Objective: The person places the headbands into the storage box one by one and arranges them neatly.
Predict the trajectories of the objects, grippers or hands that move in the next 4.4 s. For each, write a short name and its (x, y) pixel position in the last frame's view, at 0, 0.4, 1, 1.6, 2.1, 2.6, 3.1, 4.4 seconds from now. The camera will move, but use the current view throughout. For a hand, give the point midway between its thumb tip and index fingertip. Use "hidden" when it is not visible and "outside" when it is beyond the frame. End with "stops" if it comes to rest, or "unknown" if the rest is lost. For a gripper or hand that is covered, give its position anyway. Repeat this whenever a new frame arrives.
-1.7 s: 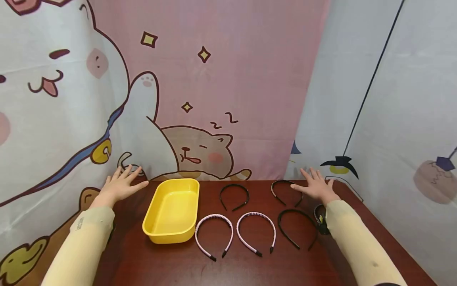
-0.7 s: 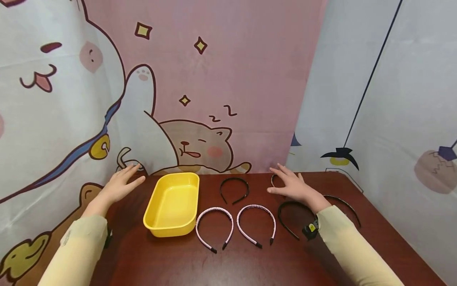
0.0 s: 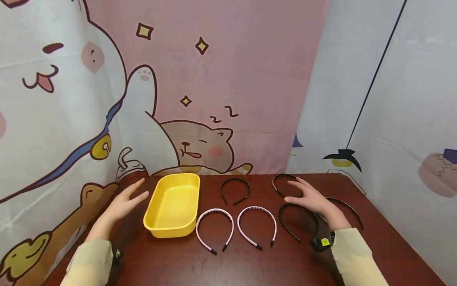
black headband with silver decoration: (341, 214) (341, 214) (341, 214) (341, 214) (341, 214) (334, 214) (334, 217) (328, 211)
left hand: (150, 187) (152, 195) (152, 202) (154, 203) stops
right hand: (293, 191) (309, 192) (339, 192) (352, 198) (348, 201) (344, 203) (347, 208) (351, 208)

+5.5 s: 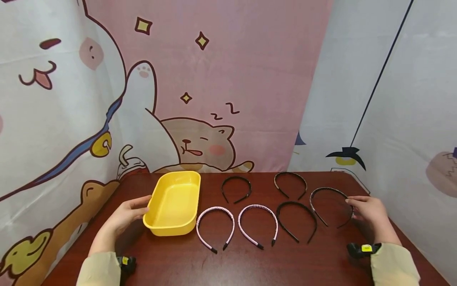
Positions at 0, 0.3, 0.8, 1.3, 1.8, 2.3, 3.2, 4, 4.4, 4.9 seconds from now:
black headband with silver decoration: (331, 207) (331, 204) (329, 199) (325, 200) (319, 197) (310, 196) (295, 192) (288, 191) (285, 191) (279, 191)
right hand: (355, 201) (355, 198) (352, 193) (347, 193) (340, 191) (331, 189) (315, 185) (308, 182) (304, 182) (297, 182)

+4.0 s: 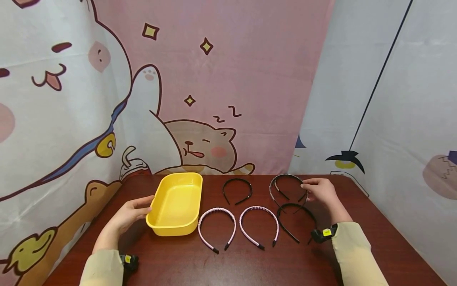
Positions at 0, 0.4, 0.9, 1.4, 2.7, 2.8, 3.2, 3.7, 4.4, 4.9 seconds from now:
black headband with silver decoration: (288, 193) (285, 192) (279, 192) (273, 192) (256, 188) (254, 187) (249, 186) (242, 186) (233, 186) (226, 189)
right hand: (308, 184) (304, 184) (297, 183) (291, 182) (272, 177) (270, 177) (265, 176) (258, 175) (250, 176) (242, 178)

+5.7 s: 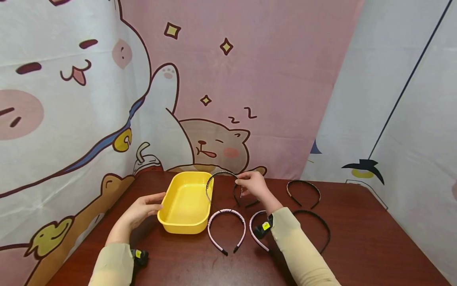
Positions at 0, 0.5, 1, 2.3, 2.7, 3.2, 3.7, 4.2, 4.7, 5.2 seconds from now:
black headband with silver decoration: (224, 191) (215, 186) (207, 183) (194, 182) (191, 183) (189, 186) (188, 189) (187, 190) (187, 191) (192, 200)
right hand: (241, 180) (233, 177) (225, 173) (212, 174) (210, 175) (208, 179) (206, 181) stops

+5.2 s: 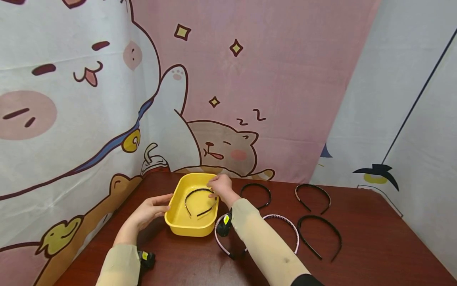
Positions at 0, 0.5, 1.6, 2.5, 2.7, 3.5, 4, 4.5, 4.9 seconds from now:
right hand: (212, 184) (215, 181) (268, 190) (325, 201) (330, 203) (337, 217) (334, 221) stops

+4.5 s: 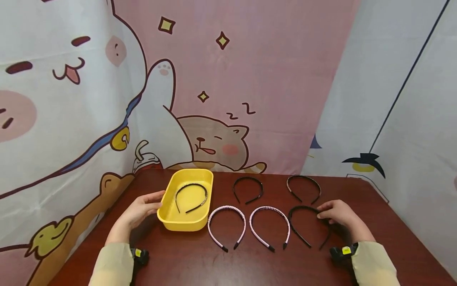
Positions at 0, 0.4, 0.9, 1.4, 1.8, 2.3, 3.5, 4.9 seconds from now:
plain black headband: (309, 226) (308, 225) (308, 224) (309, 223) (309, 222) (309, 217) (298, 207) (274, 199)
right hand: (324, 215) (324, 214) (324, 212) (326, 210) (326, 209) (326, 205) (316, 196) (291, 187)

